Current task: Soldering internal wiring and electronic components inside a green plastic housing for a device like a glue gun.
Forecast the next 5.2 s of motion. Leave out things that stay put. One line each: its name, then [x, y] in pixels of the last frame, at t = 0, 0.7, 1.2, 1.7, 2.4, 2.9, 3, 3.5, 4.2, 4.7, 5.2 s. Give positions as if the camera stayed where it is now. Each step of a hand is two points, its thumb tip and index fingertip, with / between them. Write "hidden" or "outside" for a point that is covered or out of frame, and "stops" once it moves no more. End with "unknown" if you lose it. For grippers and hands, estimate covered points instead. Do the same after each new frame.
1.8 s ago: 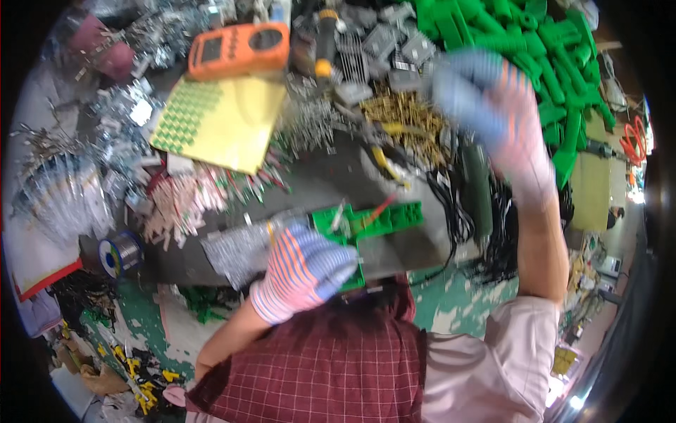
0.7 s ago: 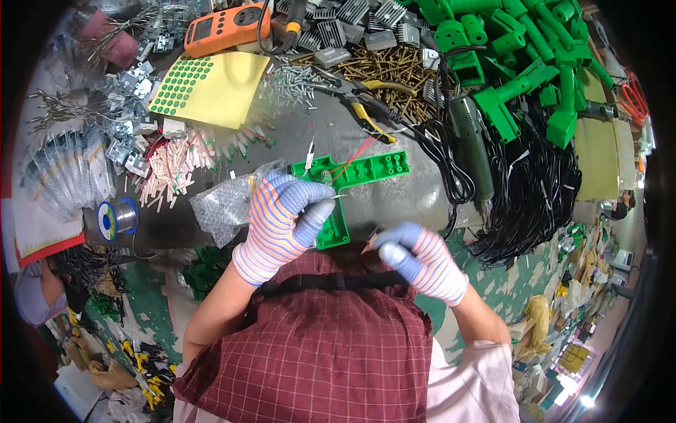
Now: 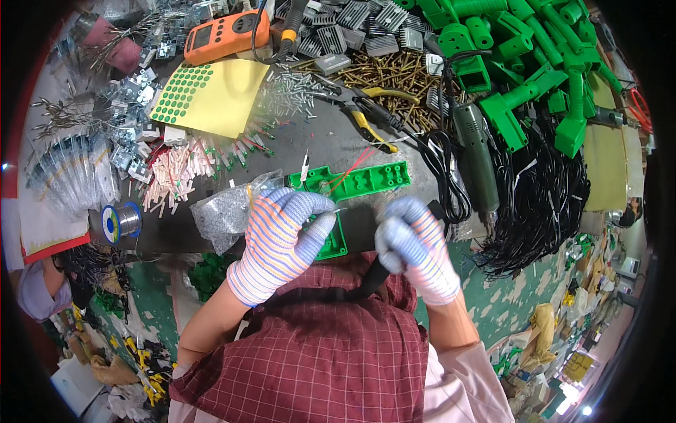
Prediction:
green plastic housing with wires and bubble-wrapped blade: [322, 183] [349, 184] [349, 184] [321, 185] [314, 183] stops
black power cord with blue and brown leads: [409, 231] [422, 221] [409, 199] [413, 209] [382, 225] [387, 225] [387, 223] [398, 214] [380, 210] [390, 220] [369, 259]
left hand: [329, 220]/[326, 210] [323, 170]/[334, 135] [336, 201]/[344, 151] [326, 231]/[330, 213] [337, 224]/[336, 204] [338, 218]/[335, 205] [340, 221]/[337, 206] [335, 214]/[330, 202] [338, 213]/[335, 197] [337, 215]/[336, 201] [338, 217]/[331, 207]
right hand: [387, 223]/[385, 220] [394, 230]/[389, 216] [371, 190]/[372, 180] [385, 200]/[387, 193] [348, 213]/[351, 207] [360, 211]/[361, 192] [353, 214]/[354, 203] [372, 210]/[369, 198] [346, 211]/[349, 203] [349, 218]/[355, 208] [359, 218]/[348, 197]

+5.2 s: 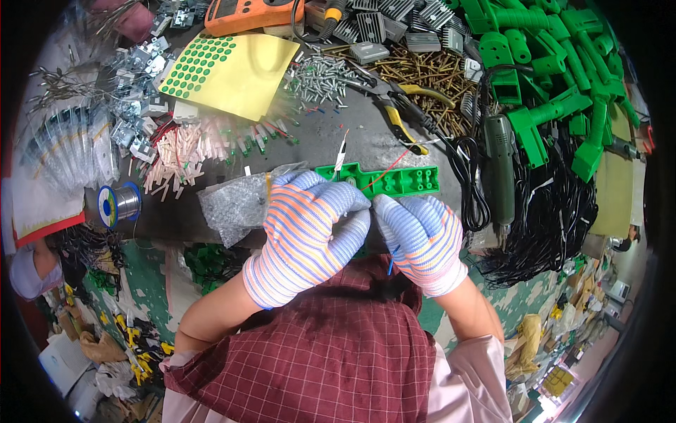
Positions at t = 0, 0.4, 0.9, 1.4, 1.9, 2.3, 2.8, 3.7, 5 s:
green plastic housing with wires and bubble-wrapped blade: [348, 178] [352, 177] [351, 177] [352, 178] [352, 179] [350, 183] [346, 208] [346, 219] [350, 244]
black power cord with blue and brown leads: [392, 264] [413, 217] [408, 247] [413, 248] [418, 249] [422, 250] [436, 226] [422, 207] [416, 247]
left hand: [362, 218]/[357, 206] [360, 220]/[363, 210] [362, 225]/[360, 212] [362, 218]/[363, 209] [363, 220]/[362, 211] [353, 215]/[352, 208] [391, 175]/[380, 162] [382, 171]/[379, 165] [387, 193]/[387, 183]
right hand: [383, 220]/[378, 198] [396, 219]/[394, 210] [381, 226]/[381, 210] [378, 228]/[385, 204] [380, 225]/[387, 202] [408, 215]/[405, 214] [411, 210]/[419, 205] [388, 185]/[396, 179] [413, 192]/[416, 203]

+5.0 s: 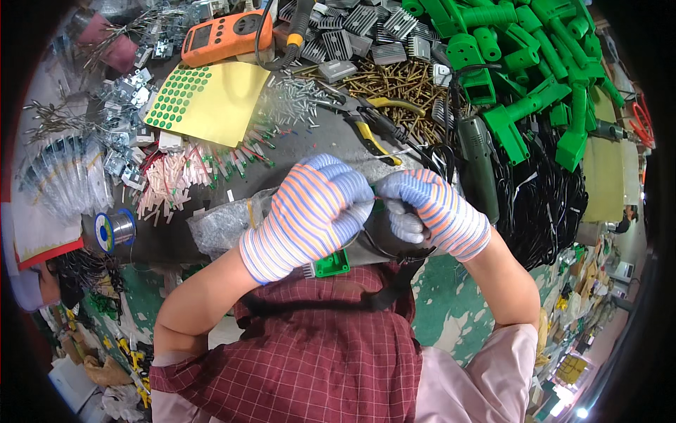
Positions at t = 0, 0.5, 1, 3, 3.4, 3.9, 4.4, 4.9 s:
black power cord with blue and brown leads: [394, 257] [390, 254] [389, 259] hidden [379, 260] [399, 259] stops
left hand: [363, 207]/[361, 198] [360, 208]/[362, 195] [367, 207]/[362, 195] [395, 216]/[403, 192] [377, 208]/[372, 192] [370, 204]/[366, 193] [370, 206]/[365, 194] [370, 209]/[361, 197]
right hand: [386, 204]/[392, 214] [383, 203]/[387, 205] [386, 198]/[388, 187] [252, 193]/[241, 190] [291, 139]/[290, 107] [405, 202]/[408, 188] [397, 200]/[403, 185] [389, 203]/[388, 185]

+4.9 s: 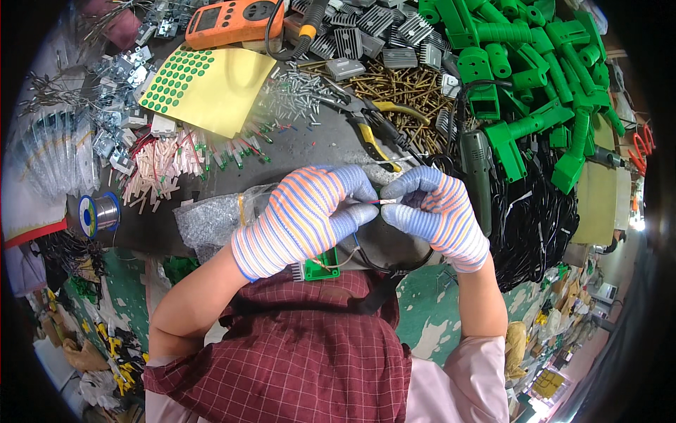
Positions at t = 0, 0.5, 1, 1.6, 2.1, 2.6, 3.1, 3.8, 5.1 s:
green plastic housing with wires and bubble-wrapped blade: [321, 258] [321, 258] [321, 258] [323, 229] [309, 224] stops
black power cord with blue and brown leads: [391, 270] [391, 272] [390, 270] [395, 232] [402, 219] [410, 245] stops
small white insulating sleeve: [388, 201] [372, 208] hidden hidden hidden [301, 204] stops
strand of solder wire: [115, 243] [115, 243] [115, 243] hidden hidden hidden [121, 243] [116, 287] [46, 298]
left hand: [365, 214]/[358, 201] [368, 227]/[345, 199] [366, 212]/[359, 203] [353, 202]/[349, 195] [334, 202]/[333, 171] [227, 239]/[221, 221] [149, 245]/[145, 236] [155, 286]/[173, 288] [281, 322]/[273, 290]
right hand: [386, 210]/[386, 191] [386, 220]/[378, 198] [420, 214]/[429, 207] [399, 243]/[405, 228] [396, 238]/[409, 216] [373, 284]/[382, 267] [273, 338]/[264, 328] [203, 314]/[199, 299] [299, 318]/[305, 303]

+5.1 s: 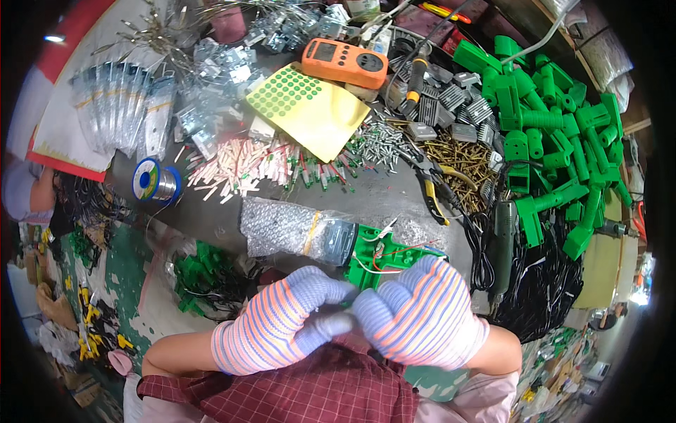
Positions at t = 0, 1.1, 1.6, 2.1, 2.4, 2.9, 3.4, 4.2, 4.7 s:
soldering iron with black and orange handle: [419, 66] [510, 247] [502, 242] [503, 244] [504, 244] [505, 241] [526, 243] [530, 252] [530, 252]
strand of solder wire: [153, 217] [373, 227] [385, 220] [389, 221] [390, 221] [387, 220] [415, 244] [428, 257] [428, 256]
left hand: [347, 325]/[353, 293] [358, 237]/[347, 236] [372, 237]/[364, 231] [377, 240]/[371, 230] [378, 236]/[372, 228] [375, 239]/[368, 229] [394, 256]/[388, 249] [406, 270]/[402, 261] [407, 270]/[403, 261]
right hand: [364, 322]/[375, 309] [537, 268]/[543, 240] [528, 259]/[534, 231] [529, 263]/[537, 235] [534, 259]/[539, 236] [538, 257]/[541, 234] [560, 239]/[549, 229] [563, 247]/[553, 237] [561, 243]/[551, 238]

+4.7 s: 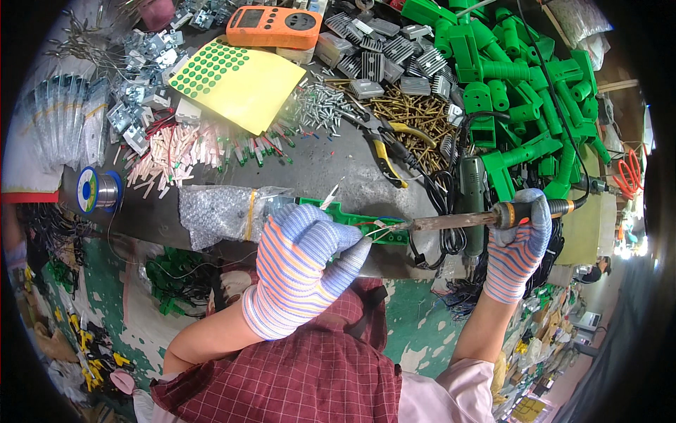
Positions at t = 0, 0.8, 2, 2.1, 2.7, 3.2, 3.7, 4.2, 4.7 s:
soldering iron with black and orange handle: [506, 215] [499, 285] [463, 291] [463, 291] [464, 296] [460, 298] [512, 290] [400, 18] [364, 20]
strand of solder wire: [382, 229] [346, 264] [351, 255] [350, 256] [351, 256] [352, 257] [115, 230] [105, 235] [105, 235]
left hand: [361, 247]/[352, 238] [333, 280]/[327, 274] [338, 271]/[338, 265] [336, 270]/[335, 264] [337, 270]/[338, 264] [338, 271]/[340, 266] [229, 255]/[219, 247] [281, 267]/[280, 252] [333, 274]/[339, 247]
right hand: [541, 203]/[528, 197] [540, 315]/[541, 274] [498, 328]/[510, 285] [494, 320]/[509, 279] [490, 330]/[510, 286] [479, 341]/[502, 294] [554, 333]/[552, 285] [388, 37]/[402, 13] [429, 208]/[436, 194]

